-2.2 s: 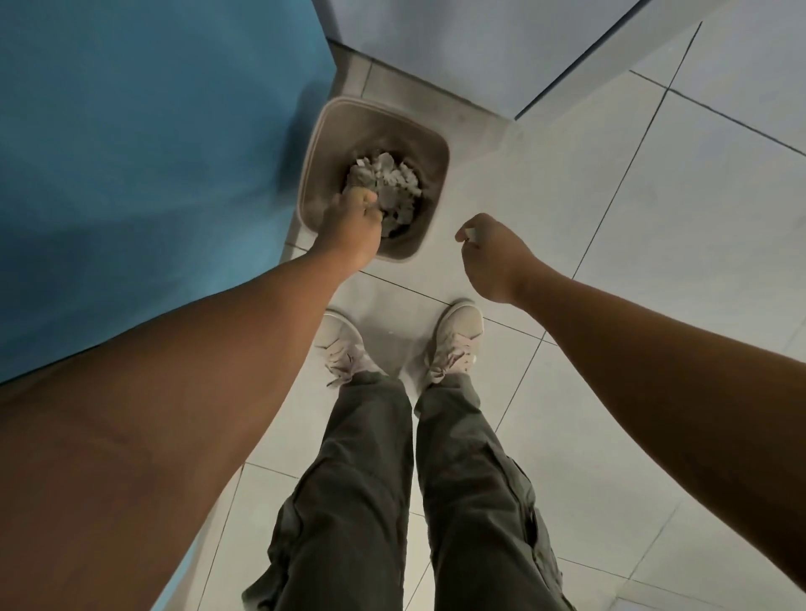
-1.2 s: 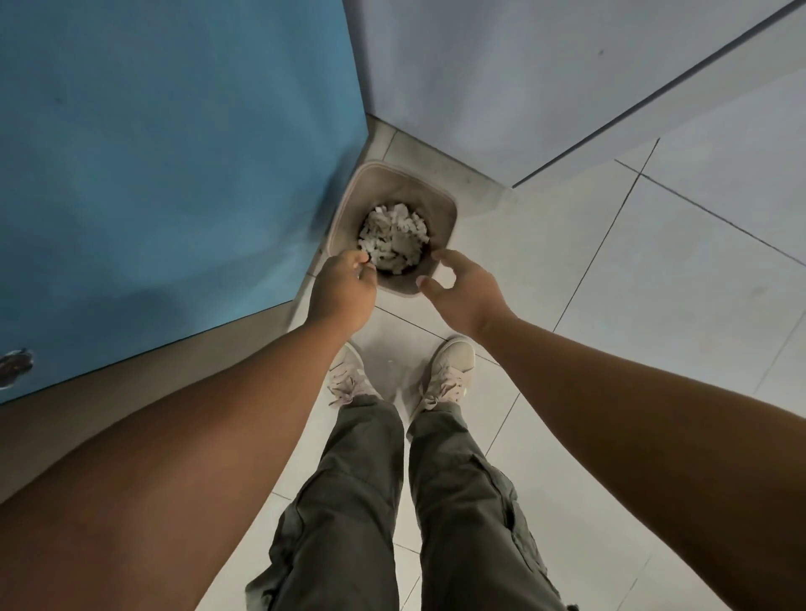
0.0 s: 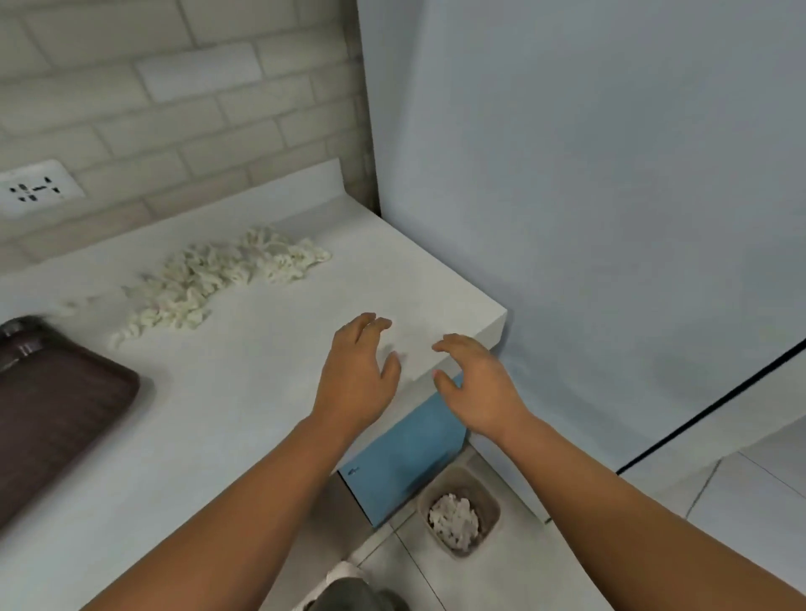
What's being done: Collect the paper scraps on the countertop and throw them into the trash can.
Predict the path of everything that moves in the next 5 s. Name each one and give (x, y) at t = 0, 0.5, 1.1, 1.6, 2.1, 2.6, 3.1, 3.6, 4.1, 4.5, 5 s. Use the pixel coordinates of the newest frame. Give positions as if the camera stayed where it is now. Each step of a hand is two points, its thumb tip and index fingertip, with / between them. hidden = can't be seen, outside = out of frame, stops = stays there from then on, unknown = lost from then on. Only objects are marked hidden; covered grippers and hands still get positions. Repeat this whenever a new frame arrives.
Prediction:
crumpled white paper scraps: hidden (167, 302) (166, 308) (191, 296) (249, 286) (284, 296) hidden hidden hidden hidden hidden
crumpled white paper scraps: hidden hidden hidden (157, 312) (213, 303) (250, 298) (299, 302) (366, 343) (375, 370) (376, 355) (463, 473)
left hand: (393, 353)/(387, 322) (233, 325)/(232, 304) (114, 340)/(111, 323) (158, 319)/(159, 309) (220, 301)/(208, 289) (242, 300)/(251, 295) (321, 308)/(304, 310) (368, 343)/(380, 342) (370, 369)/(379, 366) (374, 354)/(379, 355) (492, 465)/(466, 498)
right hand: (436, 373)/(433, 347) (284, 328)/(280, 311) (187, 325)/(197, 317) (226, 317)/(228, 310) (272, 298)/(269, 298) (292, 303)/(303, 317) (376, 303)/(394, 333) (494, 413)/(514, 445) (515, 404)/(532, 437) (514, 410)/(510, 423) (511, 471)/(509, 490)

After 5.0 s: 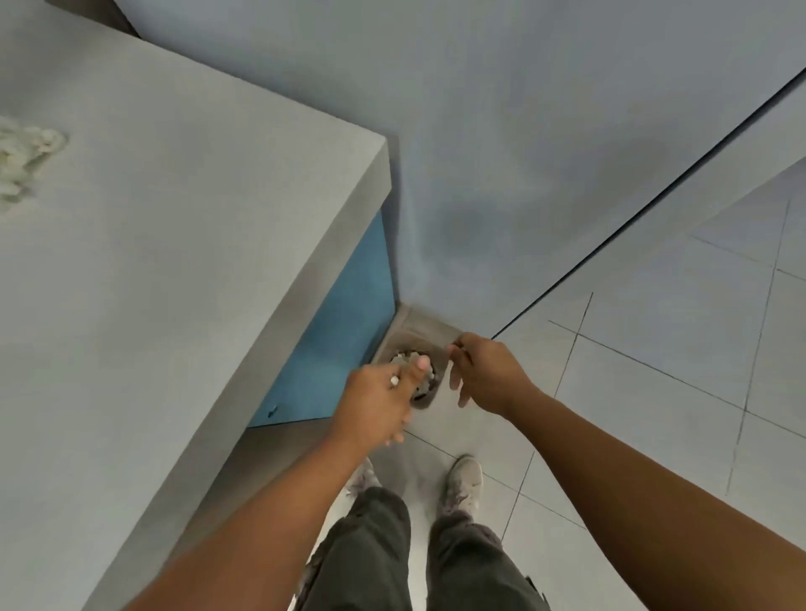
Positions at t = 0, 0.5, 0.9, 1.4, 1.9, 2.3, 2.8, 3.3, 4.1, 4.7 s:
crumpled white paper scraps: hidden hidden (433, 392) (437, 389) (419, 376) hidden hidden hidden hidden hidden
left hand: (427, 357)/(408, 405) (401, 384)/(405, 387) (398, 375)/(401, 377) (394, 368)/(394, 359) (385, 371)/(389, 371) (387, 378)/(391, 369) (380, 337)/(377, 309) (192, 328)/(167, 277) outside outside
right hand: (450, 344)/(453, 364) (447, 388)/(438, 388) (440, 390)/(434, 397) (437, 390)/(432, 392) (416, 380)/(416, 370) (428, 385)/(435, 366) (426, 357)/(428, 318) (284, 330)/(271, 276) outside outside

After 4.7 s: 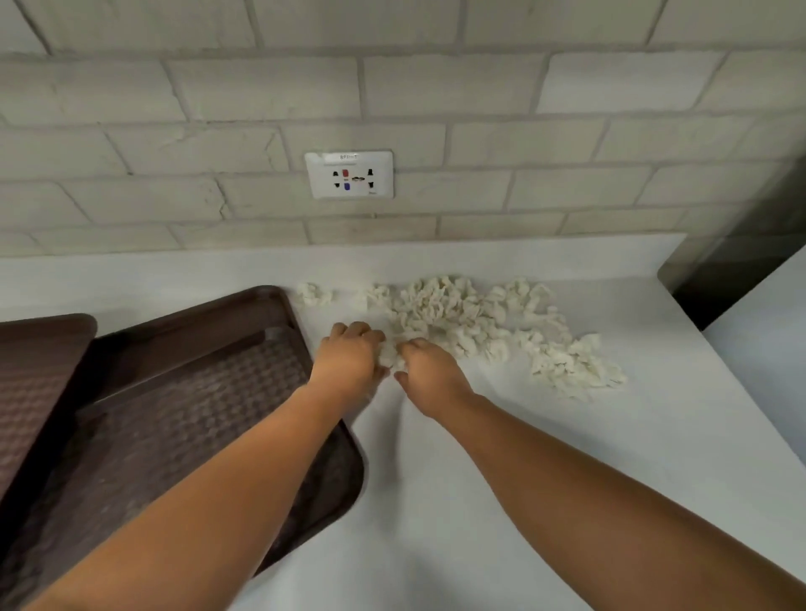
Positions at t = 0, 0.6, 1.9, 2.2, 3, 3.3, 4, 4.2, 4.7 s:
crumpled white paper scraps: (395, 358) (449, 384) hidden hidden hidden outside outside hidden hidden
crumpled white paper scraps: (382, 354) (417, 364) hidden hidden outside hidden hidden hidden hidden
left hand: (387, 369)/(378, 337) (421, 370)/(424, 347) outside outside outside outside outside outside outside
right hand: (398, 370)/(398, 349) (451, 385)/(445, 379) outside outside outside outside outside outside outside

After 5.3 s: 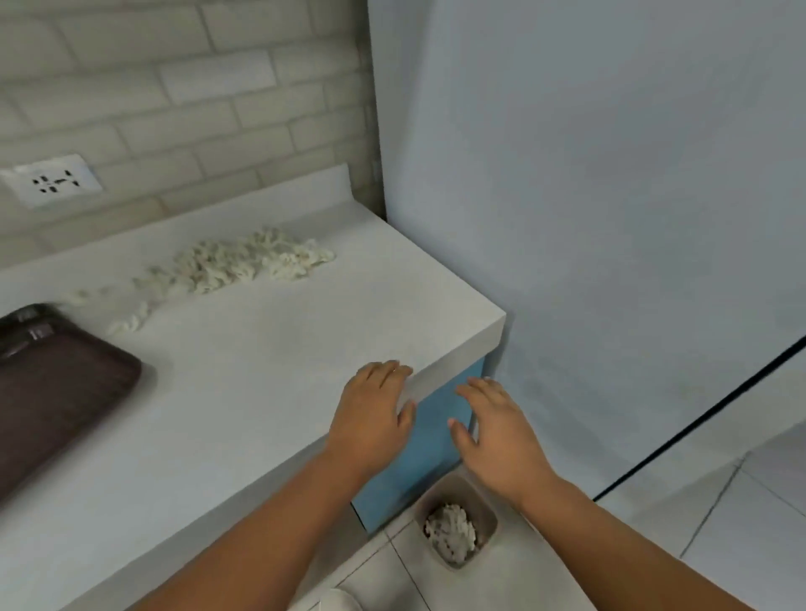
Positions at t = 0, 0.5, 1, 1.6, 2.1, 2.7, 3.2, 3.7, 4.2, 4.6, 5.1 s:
twisted white paper scrap: (128, 321) (128, 321) (132, 314) (136, 306) (105, 288) hidden hidden hidden hidden hidden hidden
crumpled white paper scraps: hidden hidden (183, 269) (161, 279) (152, 270) (223, 266) (277, 287) (337, 312) (431, 422) (502, 504) hidden
left hand: (412, 397)/(405, 370) (258, 329)/(253, 312) (121, 322)/(140, 298) (134, 309)/(141, 299) (107, 284)/(113, 283) (157, 261)/(165, 284) (204, 270)/(206, 301) (289, 322)/(309, 316) (443, 381)/(421, 424) (450, 465)/(442, 501) (434, 517)/(434, 523)
right hand: (451, 418)/(457, 385) (313, 341)/(312, 318) (223, 319)/(222, 307) (181, 284)/(176, 284) (164, 263)/(175, 270) (235, 269)/(232, 272) (270, 321)/(283, 326) (340, 322)/(337, 314) (494, 416)/(511, 457) (503, 518)/(499, 524) (487, 532)/(493, 550)

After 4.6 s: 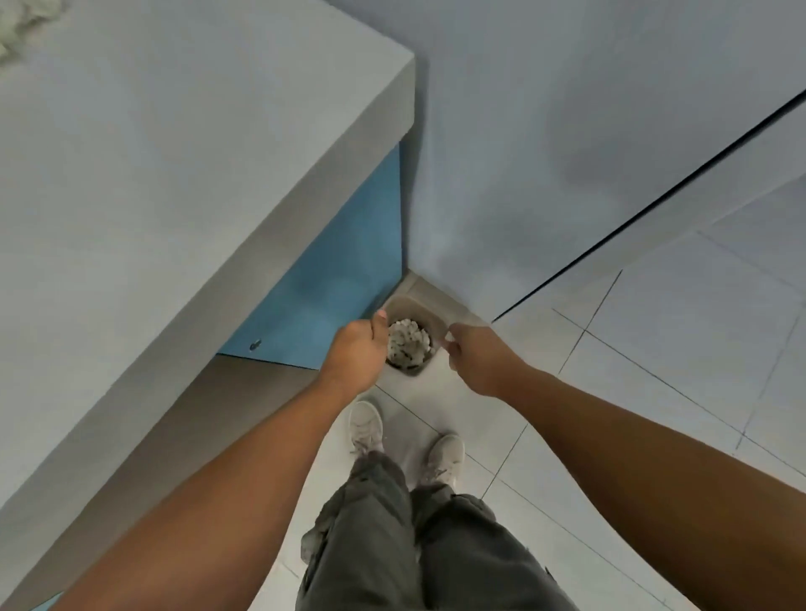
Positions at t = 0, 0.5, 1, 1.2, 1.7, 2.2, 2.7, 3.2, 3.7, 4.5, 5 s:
crumpled white paper scraps: (450, 336) hidden hidden hidden (407, 346) hidden hidden hidden hidden hidden hidden
left hand: (379, 309)/(377, 353) (383, 349)/(385, 352) (386, 347)/(390, 339) (380, 345)/(385, 330) (385, 346)/(386, 340) (385, 329)/(388, 321) (391, 270)/(394, 238) (154, 116)/(122, 18) outside outside outside
right hand: (453, 346)/(449, 352) (438, 348)/(447, 360) (445, 359)/(447, 373) (437, 353)/(437, 371) (420, 349)/(409, 347) (435, 348)/(432, 332) (437, 289)/(437, 251) (335, 147)/(315, 98) outside outside outside

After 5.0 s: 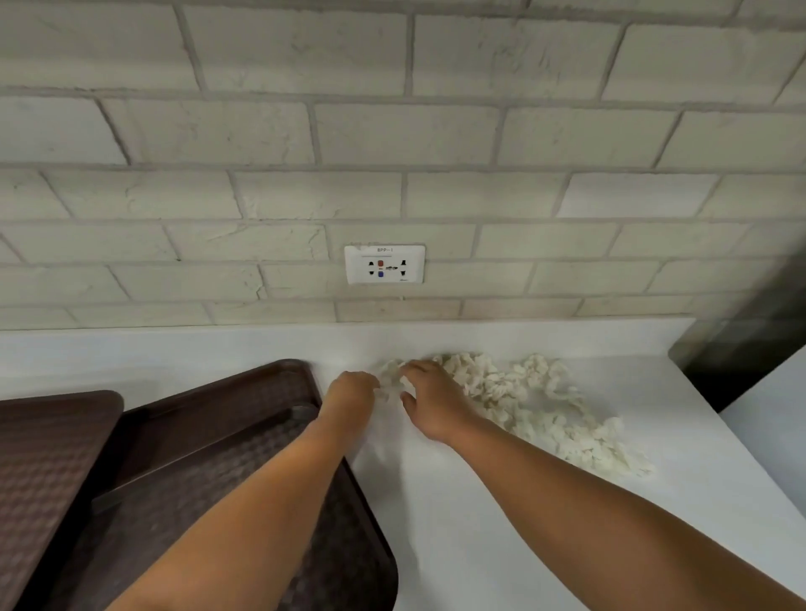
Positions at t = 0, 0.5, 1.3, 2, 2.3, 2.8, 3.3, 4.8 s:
crumpled white paper wad: (377, 385) (386, 393) (411, 412) outside outside outside outside hidden
crumpled white paper scraps: (397, 379) (416, 384) (457, 393) outside outside outside outside hidden
left hand: (364, 389)/(375, 383) (298, 355)/(301, 395) (430, 413)/(420, 418) outside outside outside outside outside
right hand: (404, 391)/(401, 367) (387, 383)/(370, 373) (476, 386)/(458, 392) outside outside outside outside outside

